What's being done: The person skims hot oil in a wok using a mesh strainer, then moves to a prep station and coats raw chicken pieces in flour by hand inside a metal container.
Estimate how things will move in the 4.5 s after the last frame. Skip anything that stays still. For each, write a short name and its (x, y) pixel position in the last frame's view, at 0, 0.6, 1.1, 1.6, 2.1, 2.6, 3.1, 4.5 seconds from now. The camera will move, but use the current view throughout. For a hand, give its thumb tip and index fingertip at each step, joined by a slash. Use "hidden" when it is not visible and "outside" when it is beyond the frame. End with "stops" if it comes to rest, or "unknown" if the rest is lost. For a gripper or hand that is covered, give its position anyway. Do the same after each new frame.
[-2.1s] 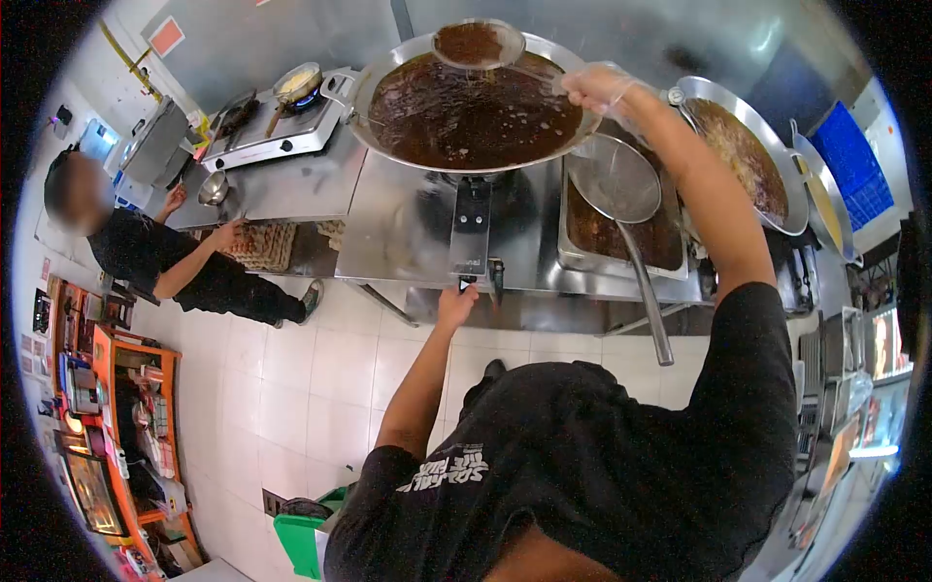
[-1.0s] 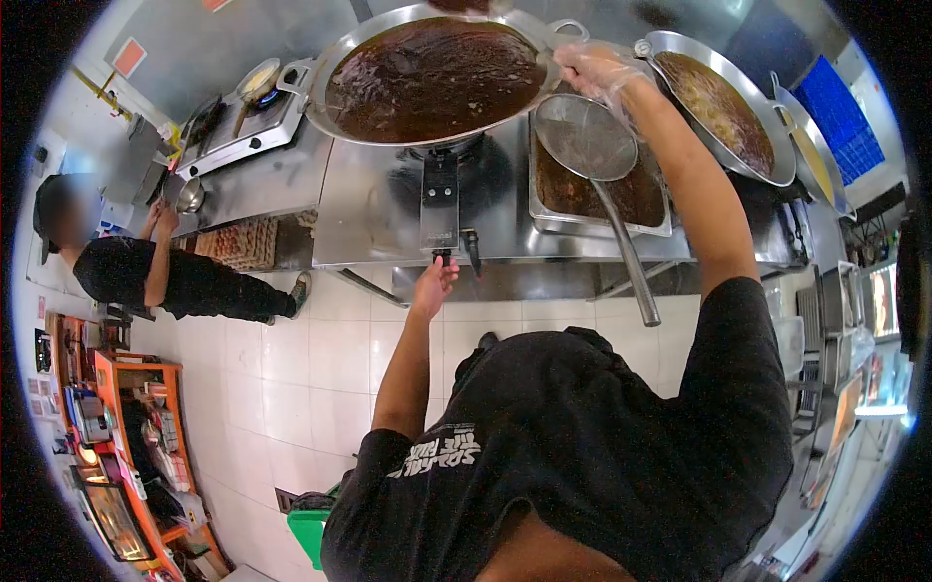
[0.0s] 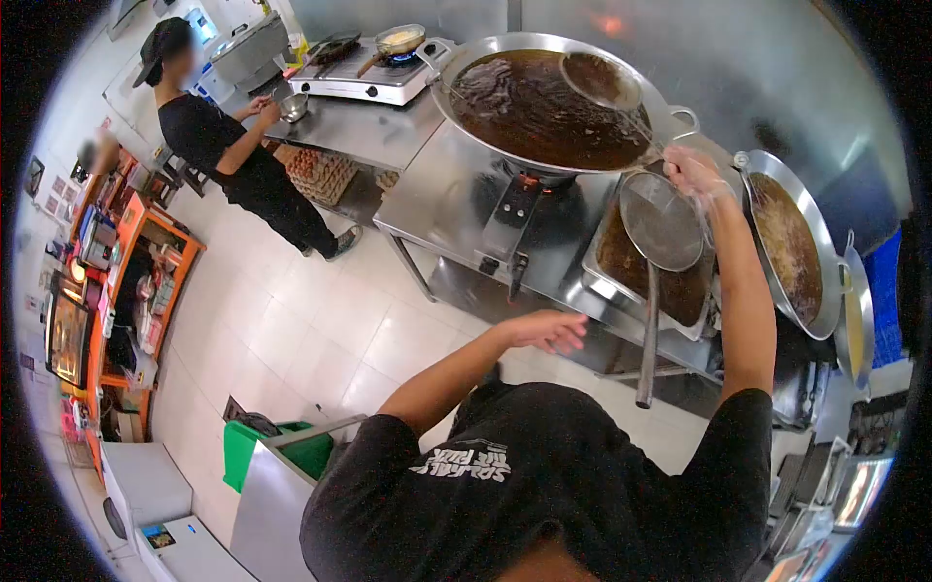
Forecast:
small mesh skimmer with wire handle: (600, 80) (666, 123) (756, 184) (716, 221) (713, 208) (694, 232) (654, 54) hidden
large mesh strainer with thick steel handle: (661, 221) (671, 238) (683, 268) (678, 263) (670, 251) (668, 227) (662, 221) (662, 221)
left hand: (583, 315)/(583, 336) (663, 376)/(658, 363) (650, 438)/(647, 422) (648, 423)/(641, 408) (654, 396)/(642, 383) (665, 364)/(653, 358) (478, 131)/(480, 133) (431, 73)/(426, 79)
right hand: (667, 150)/(671, 162) (706, 202)/(704, 208) (769, 305)/(773, 287) (737, 302)/(739, 291) (737, 302)/(742, 286) (719, 327)/(716, 330) (749, 155)/(747, 140) (666, 146)/(664, 147)

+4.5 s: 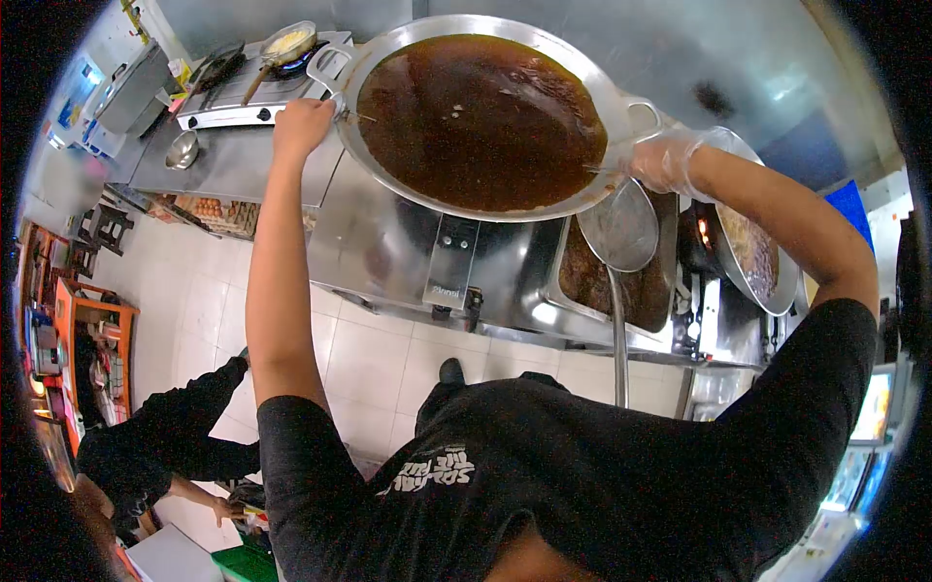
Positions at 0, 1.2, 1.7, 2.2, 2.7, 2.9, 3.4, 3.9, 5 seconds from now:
small mesh skimmer with wire handle: hidden (415, 142) (503, 102) (552, 63) (616, 78) (634, 105) (665, 120) (673, 180) (668, 213)
large mesh strainer with thick steel handle: (619, 221) (619, 221) (619, 221) (619, 221) (619, 221) (619, 221) (619, 221) (637, 253) (642, 298)
left hand: (331, 105)/(325, 112) (309, 102)/(306, 101) (388, 339)/(393, 342) (553, 339)/(553, 347) (578, 295)/(578, 299) (574, 303)/(573, 308) (585, 326)/(577, 332) (630, 401)/(622, 392) (616, 454)/(606, 437)
right hand: (641, 173)/(637, 172) (575, 196)/(566, 196) (613, 191)/(611, 201) (636, 175)/(627, 161) (668, 178)/(669, 191) (681, 188)/(680, 199) (701, 194)/(709, 209) (690, 248)/(696, 262) (698, 309)/(698, 293)

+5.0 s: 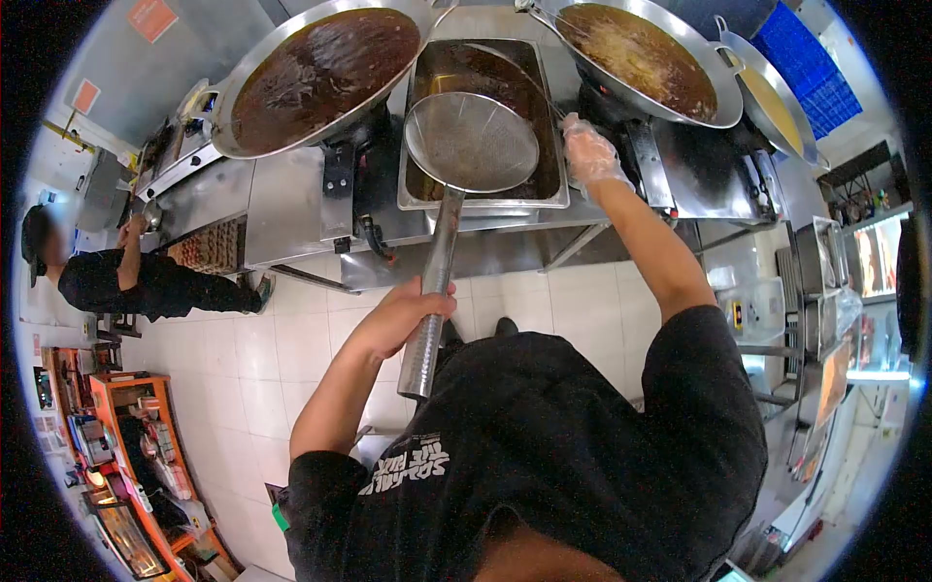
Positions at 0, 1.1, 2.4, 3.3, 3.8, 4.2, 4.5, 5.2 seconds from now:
small mesh skimmer with wire handle: (482, 61) (482, 104) hidden (256, 96) (246, 90) (274, 37) outside (363, 25)
large mesh strainer with thick steel handle: (470, 143) (467, 119) (460, 113) (460, 113) (460, 113) (460, 113) (460, 113) (472, 112)
left hand: (451, 305)/(452, 294) (494, 253)/(490, 250) (362, 372)/(366, 380) (363, 371)/(365, 377) (372, 362)/(369, 362) (363, 329)/(369, 331) (391, 264)/(406, 268) (501, 256)/(500, 257)
right hand: (580, 140)/(575, 125) (554, 169)/(547, 165) (371, 35)/(379, 32) (304, 83)/(313, 82) (285, 88)/(294, 95) (330, 54)/(341, 54) (347, 9)/(353, 16) (431, 52)/(434, 59)

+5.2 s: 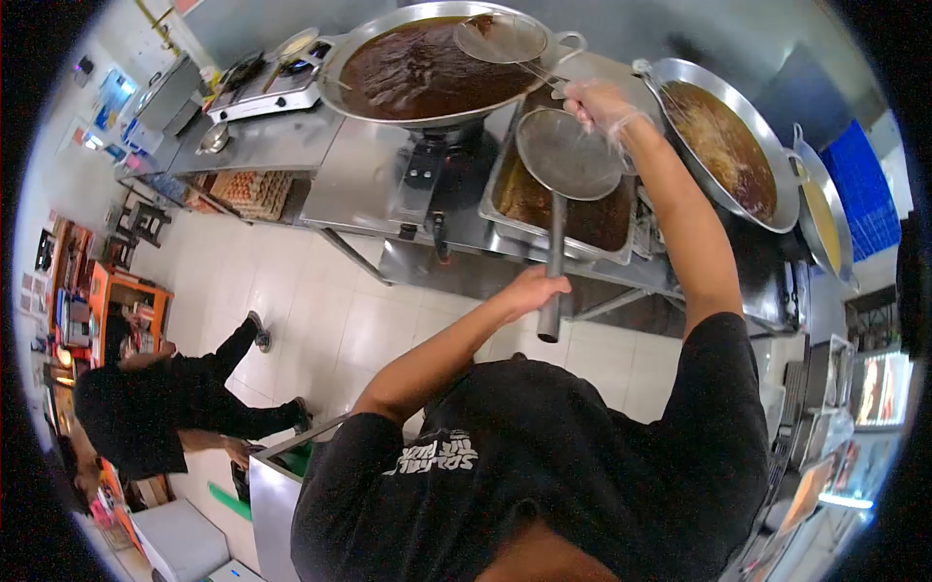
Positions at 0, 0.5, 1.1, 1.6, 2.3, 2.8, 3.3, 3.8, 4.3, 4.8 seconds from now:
small mesh skimmer with wire handle: (501, 38) (622, 75) (604, 130) (601, 125) (568, 161) stops
large mesh strainer with thick steel handle: (569, 153) (577, 183) (569, 173) (559, 165) (576, 172) stops
left hand: (569, 289)/(564, 290) (547, 335)/(544, 333) (548, 316)/(543, 315) (552, 300)/(549, 300) (316, 82)/(320, 79) (295, 43)/(289, 51) (315, 51)/(309, 62) (304, 168)/(302, 168) (480, 330)/(476, 331) (663, 338)/(661, 343)
right hand: (566, 88)/(566, 95) (679, 206)/(682, 204) (649, 211)/(651, 207) (650, 203)/(651, 199) (653, 242)/(644, 244) (605, 398)/(603, 405) (563, 459)/(560, 465) (577, 445)/(570, 450) (661, 448)/(647, 443) (791, 441)/(786, 440)

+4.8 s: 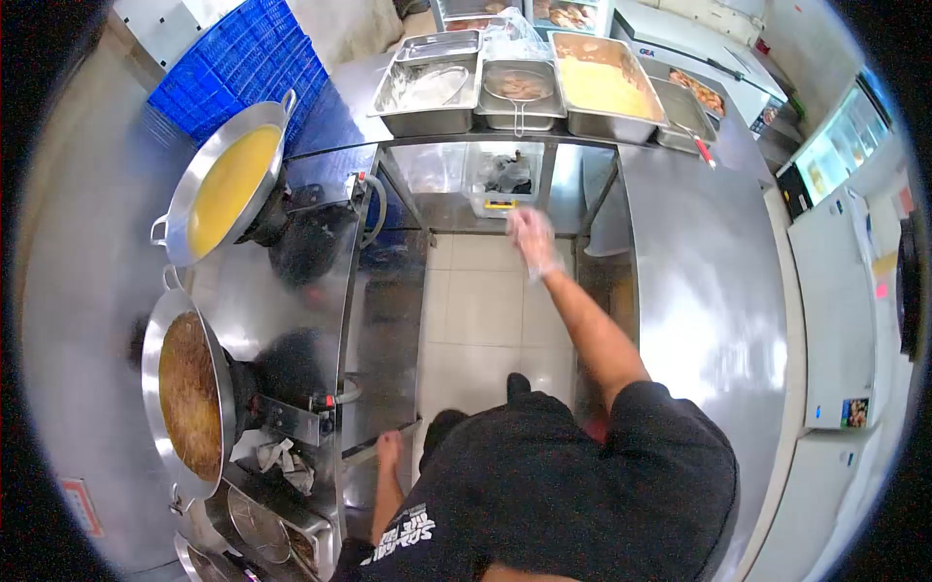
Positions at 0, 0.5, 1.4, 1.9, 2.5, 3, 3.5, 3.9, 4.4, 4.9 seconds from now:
round handleless mesh sieve: (435, 84) (432, 85) (419, 46) (432, 39) (536, 23) (618, 61) (593, 35) (589, 41) (605, 44) (612, 50)
shallow empty steel tray: (438, 45) (438, 45) (438, 45) (438, 45) (434, 38) (560, 10) (518, 1) (512, 4) (550, 19) (586, 41)
left hand: (393, 433)/(399, 436) (393, 210)/(392, 209) (362, 64)/(362, 69) (399, 56)/(404, 69) (407, 46)/(411, 49) (521, 8)/(524, 12) (495, 6)/(496, 9) (488, 7)/(488, 10) (528, 14)/(528, 17) (566, 37)/(567, 38)
right hand: (511, 218)/(513, 217) (454, 83)/(457, 87) (453, 34)/(438, 27) (462, 29)/(455, 21) (567, 28)/(573, 33) (645, 71)/(650, 72) (617, 39)/(607, 29) (610, 41)/(603, 35) (639, 58)/(626, 46) (648, 62)/(637, 52)

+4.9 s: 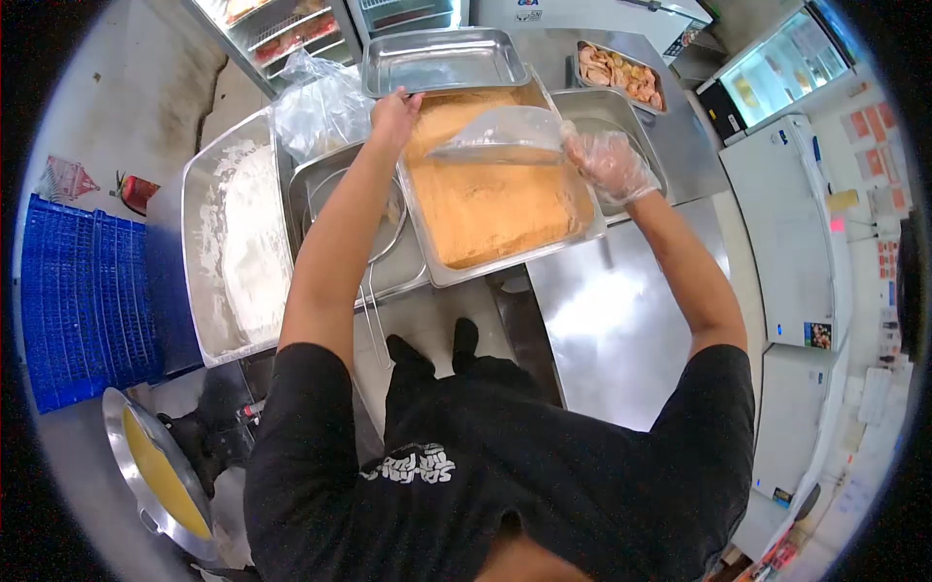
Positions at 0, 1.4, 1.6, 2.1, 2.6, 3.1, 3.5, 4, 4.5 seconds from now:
round handleless mesh sieve: (502, 135) (506, 178) (500, 187) (499, 192) (495, 195) (484, 210) (490, 195) stops
wire-handled strainer of raw chicken: (354, 214) (354, 214) (352, 215) (344, 205) (345, 187) (333, 191) (327, 189) (306, 171) (271, 164)
left hand: (404, 88)/(406, 87) (372, 314)/(381, 320) (374, 297)/(375, 308) (384, 308)/(379, 323) (383, 304)/(377, 309) (376, 319)/(365, 322) (373, 312)/(365, 317) (366, 319)/(351, 325) (339, 328)/(320, 332)
right hand: (580, 150)/(557, 136) (564, 192)/(576, 194) (556, 192)/(564, 191) (472, 226)/(477, 221) (474, 228)/(484, 211) (463, 223)/(475, 215) (481, 221)/(481, 209) (468, 226)/(475, 223) (468, 226)/(475, 223)

